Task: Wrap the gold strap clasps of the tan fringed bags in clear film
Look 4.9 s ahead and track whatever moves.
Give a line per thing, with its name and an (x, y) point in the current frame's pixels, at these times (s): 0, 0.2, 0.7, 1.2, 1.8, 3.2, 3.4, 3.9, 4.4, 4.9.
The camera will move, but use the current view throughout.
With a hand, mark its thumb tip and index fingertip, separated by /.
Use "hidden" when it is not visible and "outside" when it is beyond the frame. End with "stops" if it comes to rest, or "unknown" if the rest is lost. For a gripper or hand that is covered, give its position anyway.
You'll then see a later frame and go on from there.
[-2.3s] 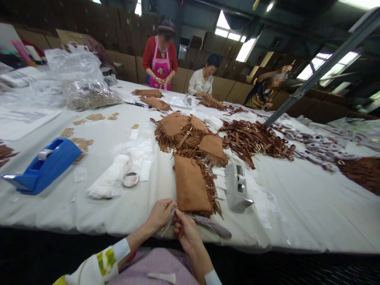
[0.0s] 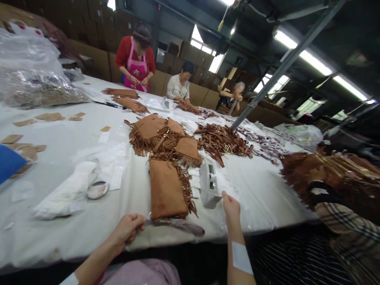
tan fringed bag: (167, 189) (167, 189) (167, 189) (169, 187) (168, 186) (168, 187) (168, 187) (168, 189) (152, 181) (52, 129)
piece of clear tape: hidden (216, 192) (219, 204) (191, 209) (149, 216) hidden hidden hidden hidden hidden
left hand: (147, 214)/(142, 224) (147, 214)/(141, 224) (148, 216)/(145, 222) (146, 214)/(145, 219) (147, 217)/(149, 219) unknown
right hand: (223, 191)/(221, 194) (218, 189)/(216, 193) (218, 203)/(216, 207) unknown

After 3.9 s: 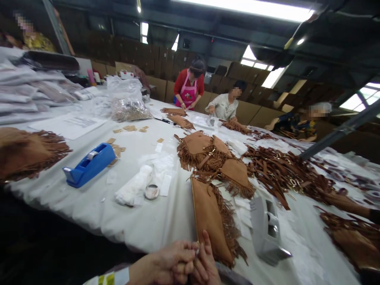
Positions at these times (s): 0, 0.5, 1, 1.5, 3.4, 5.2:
tan fringed bag: (211, 218) (192, 201) (131, 139) stops
tan fringed bag: (236, 174) (236, 174) (236, 174) (247, 168) (215, 197) (212, 197)
left hand: (196, 250)/(196, 253) (187, 193)/(188, 191) (175, 186)/(176, 187) (183, 196)/(183, 200) (179, 255)/(183, 251) (159, 182)/(158, 187)
right hand: (204, 245)/(203, 231) (200, 251)/(195, 237) (236, 181)/(236, 181) (250, 160)/(246, 160) (213, 214)/(215, 211) (181, 241)/(180, 248)

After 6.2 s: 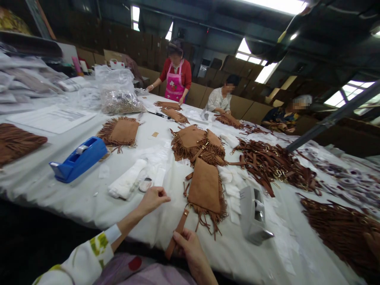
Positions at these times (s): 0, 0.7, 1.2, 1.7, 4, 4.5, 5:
clear film wrap: (166, 204) (157, 156) (158, 153) (158, 160) hidden (170, 229) (178, 222)
left hand: (170, 197)/(165, 199) (155, 156)/(150, 157) (155, 150)/(150, 151) (157, 153)/(155, 157) unknown
right hand: (173, 231)/(173, 235) (171, 236)/(168, 238) (173, 235)/(170, 243) (176, 237)/(172, 243) unknown

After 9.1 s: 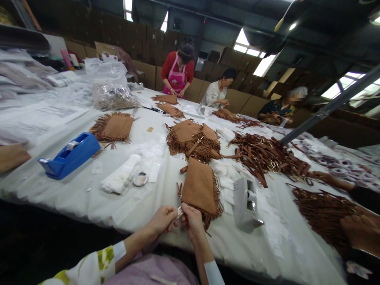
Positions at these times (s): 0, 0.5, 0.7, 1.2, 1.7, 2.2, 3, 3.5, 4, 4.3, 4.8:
tan fringed bag: (199, 186) (199, 188) (199, 189) (200, 190) (199, 189) (197, 188) (197, 188) (196, 189) (197, 189) (202, 190) (207, 190)
clear film wrap: (179, 211) (179, 212) (179, 214) (179, 215) (179, 213) (179, 212) (179, 213) (176, 211) (178, 211) (193, 215) (206, 218)
piece of clear tape: hidden hidden hidden (260, 229) (234, 236) (177, 216) hidden hidden hidden hidden hidden
left hand: (181, 210)/(179, 216) (177, 214)/(174, 220) (177, 215)/(173, 222) (178, 216)/(174, 224) (176, 216)/(176, 222) (176, 217)/(178, 224) (174, 219)/(177, 215) (173, 213)/(174, 216) (176, 216)/(173, 211) (179, 201)/(180, 204) (190, 212)/(188, 217)
right hand: (182, 202)/(181, 210) (220, 206)/(215, 213) (268, 215)/(264, 219) (262, 228)/(257, 231) (233, 235)/(230, 239) (176, 215)/(177, 224) (176, 215)/(178, 224) (185, 220)/(185, 217) (177, 212)/(176, 212) (182, 214)/(184, 215) (206, 218)/(210, 219)

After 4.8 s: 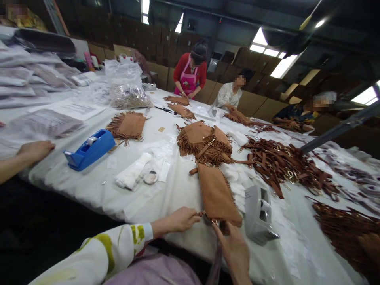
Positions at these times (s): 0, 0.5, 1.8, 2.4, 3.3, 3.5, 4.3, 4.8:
tan fringed bag: (217, 196) (212, 203) (214, 203) (215, 203) (217, 197) stops
clear film strip: hidden hidden (165, 192) (162, 172) (185, 220) (188, 226) (180, 231) (178, 238)
left hand: (199, 216)/(197, 221) (176, 209)/(173, 211) (169, 183)/(175, 179) (166, 168)/(162, 166) (187, 210)/(187, 213) (190, 214)/(189, 220) (185, 220)/(181, 223) (186, 228)/(184, 232)
right hand: (216, 224)/(220, 226) (189, 220)/(189, 229) (189, 224)/(188, 234) (190, 224)/(188, 235) (196, 217)/(192, 216) (194, 218)/(189, 221) (200, 219)/(197, 219) (203, 212)/(198, 214)

